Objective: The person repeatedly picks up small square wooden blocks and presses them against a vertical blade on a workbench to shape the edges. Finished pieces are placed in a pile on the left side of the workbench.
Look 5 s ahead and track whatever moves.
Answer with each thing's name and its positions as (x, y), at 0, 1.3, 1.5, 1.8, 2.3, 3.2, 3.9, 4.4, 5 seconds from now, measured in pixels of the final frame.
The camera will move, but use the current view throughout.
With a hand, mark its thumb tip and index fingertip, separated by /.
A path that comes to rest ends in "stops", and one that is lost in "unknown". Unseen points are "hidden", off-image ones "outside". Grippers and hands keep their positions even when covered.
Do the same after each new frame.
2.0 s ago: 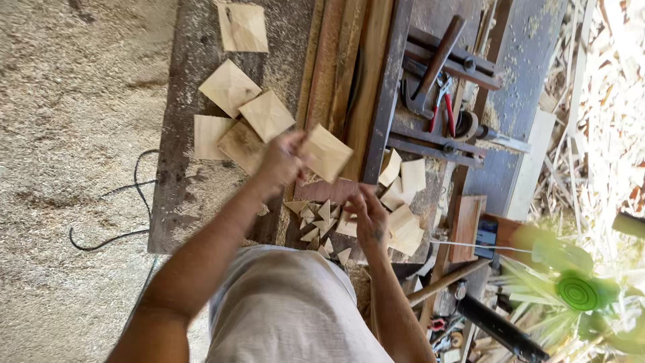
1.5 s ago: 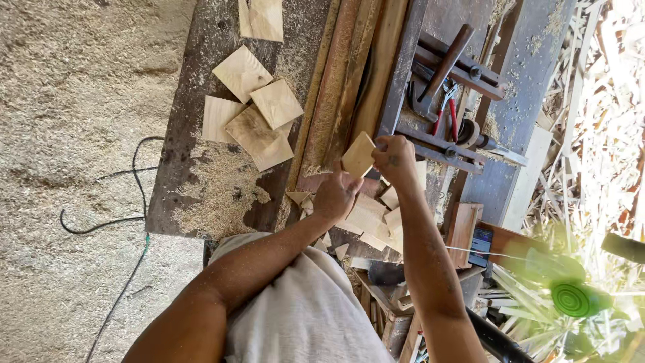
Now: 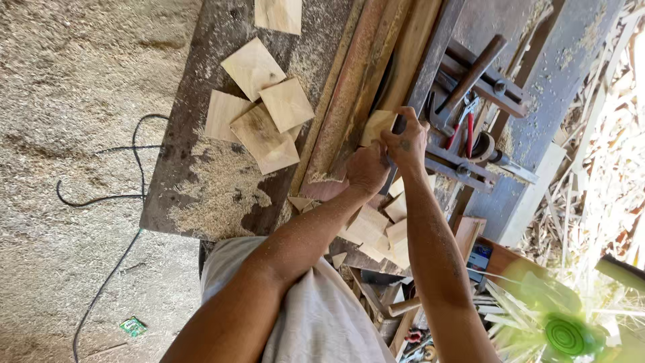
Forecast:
square wooden block: (378, 128) (298, 170) (287, 182) stops
square wooden block: (432, 202) (432, 202) (435, 208) (422, 266) (357, 261) (334, 144) (351, 187) (343, 70) (347, 68)
left hand: (390, 150)/(382, 154) (307, 205)/(294, 194) (316, 242)/(308, 213) (370, 283)/(375, 246) (342, 268)/(357, 227) (327, 150)/(312, 128) (339, 184)/(335, 162) (341, 74)/(328, 53) (349, 88)/(337, 67)
right hand: (385, 131)/(399, 107) (425, 211)/(441, 209) (415, 212)/(457, 207) (430, 265)/(428, 257) (361, 264)/(367, 240) (382, 253)/(379, 249) (382, 223)/(390, 207) (380, 245)/(382, 236) (388, 228)/(389, 219)

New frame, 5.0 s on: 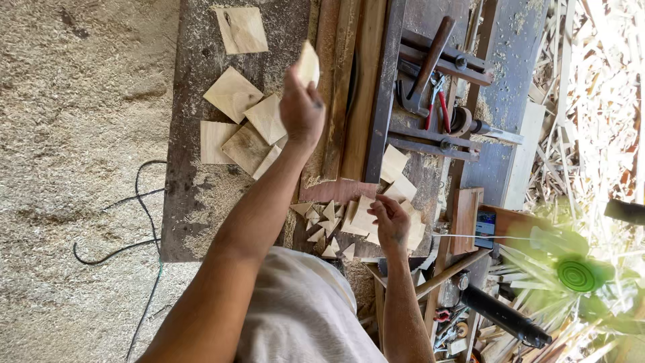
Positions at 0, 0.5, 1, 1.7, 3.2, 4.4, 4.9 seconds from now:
square wooden block: (307, 67) (363, 166) (343, 152) (355, 138) (349, 176) (339, 162) (355, 166)
left hand: (313, 85)/(299, 68) (352, 180)/(345, 168) (350, 180)/(345, 174) (362, 154)/(360, 159) (351, 195)/(345, 204) (341, 174)/(336, 172) (361, 187)/(355, 186)
right hand: (377, 203)/(377, 196) (360, 177)/(372, 154) (347, 164)/(354, 140) (361, 140)/(373, 114) (355, 185)/(364, 172) (373, 202)/(381, 192) (358, 167)/(365, 149)

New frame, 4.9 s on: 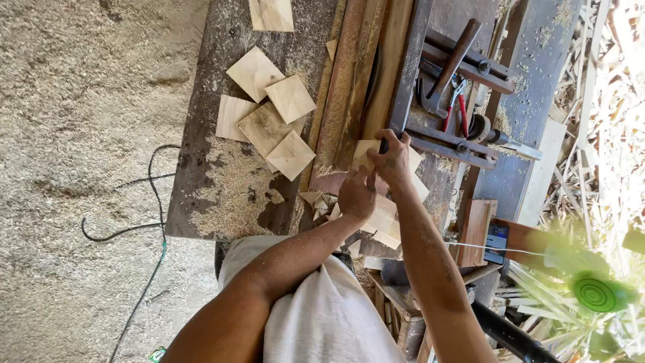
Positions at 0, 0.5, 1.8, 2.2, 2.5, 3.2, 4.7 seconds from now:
square wooden block: (367, 155) (365, 137) (352, 165) (244, 114) stops
square wooden block: (414, 158) (414, 158) (414, 158) (428, 184) (431, 234) (366, 102) (356, 163)
left hand: (373, 172)/(367, 172) (370, 144)/(371, 150) (353, 181)/(355, 185) (330, 181)/(321, 172) (390, 225)/(397, 181) (348, 107)/(338, 80) (337, 150)/(312, 135)
right hand: (371, 152)/(378, 134) (368, 134)/(377, 109) (405, 157)/(410, 150) (416, 181)/(427, 176) (421, 221)/(416, 213) (402, 254)/(395, 246) (377, 350)/(373, 349)

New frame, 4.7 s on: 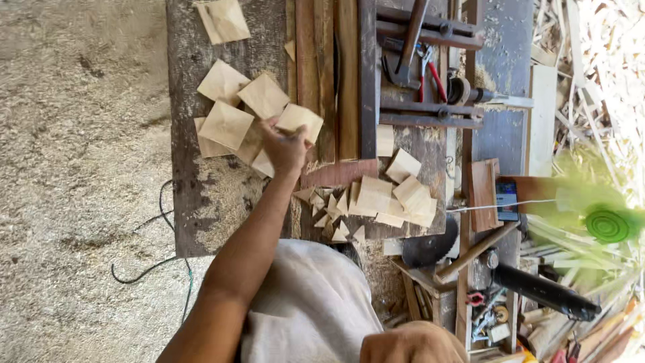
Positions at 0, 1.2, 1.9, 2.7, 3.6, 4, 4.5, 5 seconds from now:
square wooden block: (300, 123) (328, 173) (326, 134) (329, 113) (329, 115) (327, 119) (326, 109) (325, 93)
left hand: (302, 130)/(277, 122) (338, 188)/(312, 172) (336, 147)/(333, 155) (344, 127)/(339, 137) (344, 129)/(340, 133) (338, 140)/(338, 145) (344, 126)/(339, 134) (342, 106)/(341, 118)
right hand: (385, 316)/(383, 318) (347, 170)/(346, 164) (327, 132)/(333, 111) (333, 126)/(340, 99) (330, 110)/(338, 80) (327, 125)/(333, 96) (330, 119)/(337, 90) (329, 100)/(336, 72)

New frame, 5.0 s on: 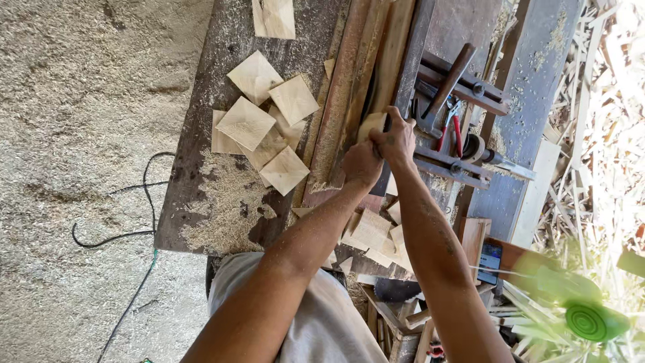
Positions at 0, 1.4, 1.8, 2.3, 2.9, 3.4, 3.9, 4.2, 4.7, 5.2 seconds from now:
square wooden block: (371, 127) (337, 209) (358, 185) (363, 156) (367, 126) (374, 114) (368, 169) (364, 174) (361, 193) (358, 175)
left hand: (383, 144)/(377, 155) (335, 193)/(329, 204) (369, 210)/(354, 188) (369, 172)/(365, 176) (375, 141)/(376, 148) (382, 133)/(375, 144) (370, 189)/(364, 192) (359, 202)/(351, 190) (357, 216)/(346, 182) (362, 191)/(361, 197)
right hand: (373, 136)/(388, 110) (339, 236)/(345, 229) (359, 188)/(375, 167) (367, 161)/(378, 138) (372, 131)/(384, 107) (377, 122)/(389, 100) (373, 182)/(387, 165) (392, 193)/(389, 189) (370, 197)/(383, 176) (361, 185)/(375, 157)

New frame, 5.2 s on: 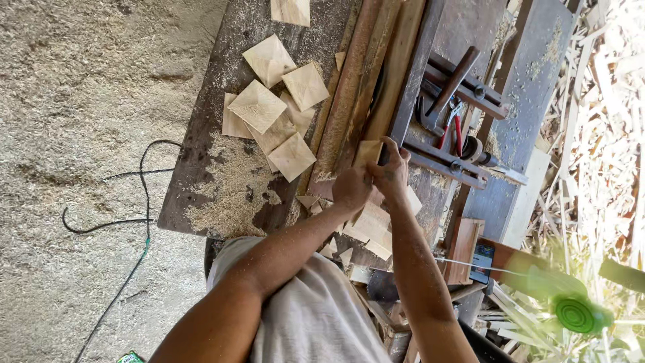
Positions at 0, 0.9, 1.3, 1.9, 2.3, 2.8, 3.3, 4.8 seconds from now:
square wooden block: (368, 154) (376, 119) (377, 111) (375, 139) (314, 128) (256, 114) stops
square wooden block: (413, 201) (413, 201) (413, 201) (413, 201) (413, 201) (413, 201) (461, 199) (370, 110)
flat metal strip: hidden hidden hidden hidden (405, 112) (419, 128) stops
left hand: (371, 172)/(369, 178) (387, 124)/(384, 135) (387, 116)/(385, 123) (390, 158)/(382, 161) (327, 158)/(320, 152) (326, 173)/(318, 165) (396, 206)/(395, 174) (376, 130)/(374, 137)
right hand: (370, 166)/(384, 139) (382, 122)/(394, 95) (382, 112)/(396, 85) (381, 144)/(398, 118) (417, 142)/(413, 147) (441, 174)/(441, 174) (466, 203)/(466, 198) (374, 123)/(386, 99)

